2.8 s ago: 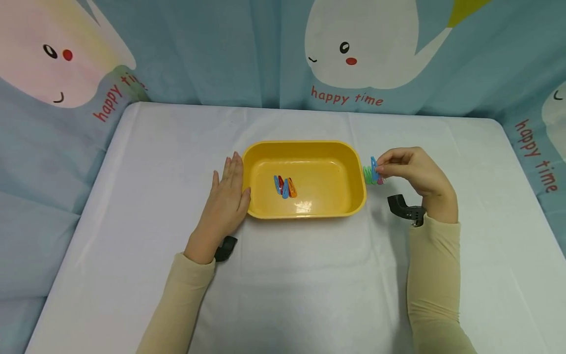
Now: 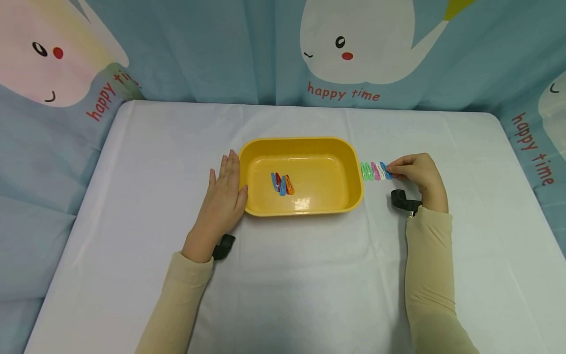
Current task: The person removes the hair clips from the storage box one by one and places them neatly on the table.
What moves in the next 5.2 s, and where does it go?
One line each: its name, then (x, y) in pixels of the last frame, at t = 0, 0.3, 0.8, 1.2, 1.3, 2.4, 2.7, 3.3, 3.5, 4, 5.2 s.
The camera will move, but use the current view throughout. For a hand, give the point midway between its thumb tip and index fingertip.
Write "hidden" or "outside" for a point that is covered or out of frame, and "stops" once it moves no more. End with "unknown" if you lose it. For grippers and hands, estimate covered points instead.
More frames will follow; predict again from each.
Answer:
right hand: (385, 168) (383, 168) (384, 168) (384, 168) (384, 168) (389, 164) (383, 157) (348, 157) (337, 158) (307, 163) (285, 177)

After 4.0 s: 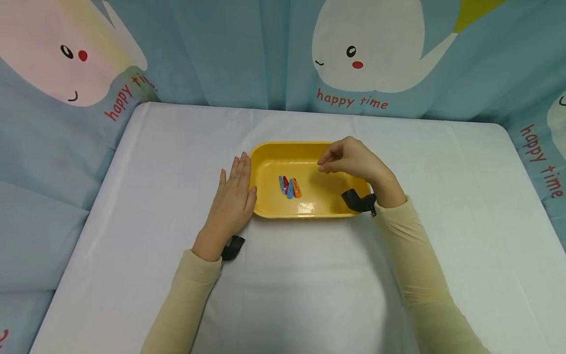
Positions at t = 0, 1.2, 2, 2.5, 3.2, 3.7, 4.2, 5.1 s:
orange hair clip: (297, 188) (297, 188) (300, 188) (303, 185) (305, 186) (314, 182) (326, 178) (362, 173)
right hand: (315, 168) (292, 180) (294, 187) (296, 185) (300, 184) (307, 178) (321, 175) (355, 172)

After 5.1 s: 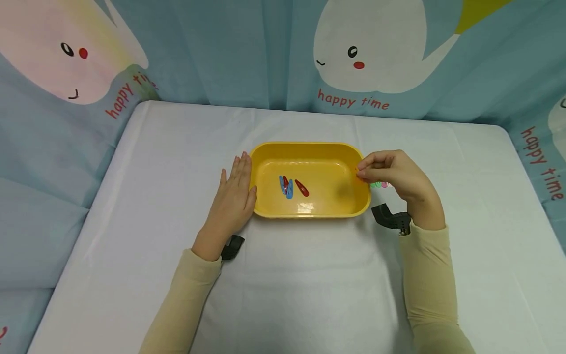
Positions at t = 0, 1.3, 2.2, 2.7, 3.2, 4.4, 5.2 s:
orange hair clip: (363, 174) (404, 173) (399, 177) stops
right hand: (355, 173) (402, 171) (396, 174) (395, 175) (396, 175) (401, 167) (380, 160)

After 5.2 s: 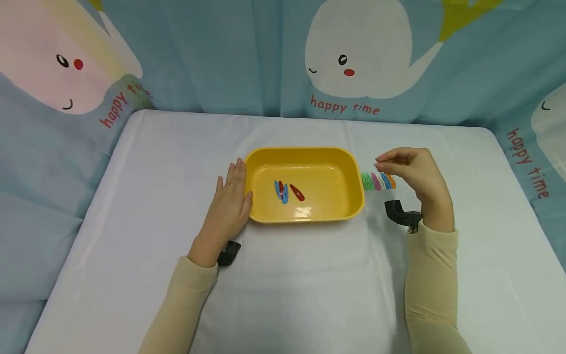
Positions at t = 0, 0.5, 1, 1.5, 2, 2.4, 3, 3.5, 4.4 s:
right hand: (372, 163) (339, 167) (316, 175) (297, 176) (291, 183) (292, 186) stops

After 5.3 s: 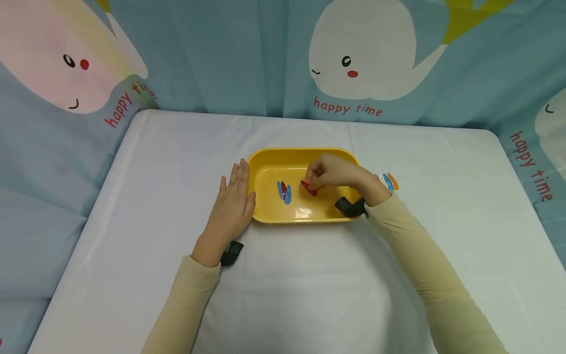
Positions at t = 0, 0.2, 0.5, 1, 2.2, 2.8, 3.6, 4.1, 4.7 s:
red hair clip: (309, 188) (312, 187) (319, 184) (338, 180) (383, 165) (392, 166) (399, 175) (399, 180) (399, 180)
right hand: (305, 188) (310, 186) (317, 185) (336, 181) (380, 165) (389, 165) (396, 172) (396, 177) (394, 180)

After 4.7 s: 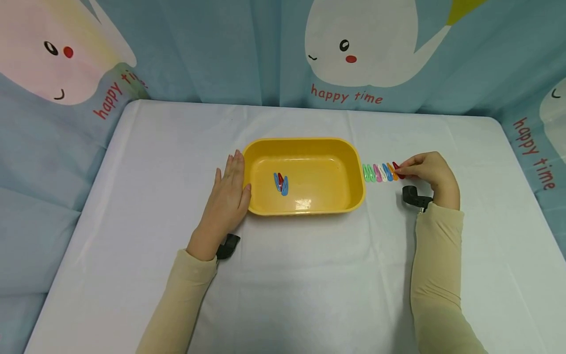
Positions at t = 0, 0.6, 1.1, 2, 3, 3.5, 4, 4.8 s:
right hand: (393, 170) (393, 172) (392, 171) (393, 171) (396, 169) (396, 169) (396, 161) (341, 155)

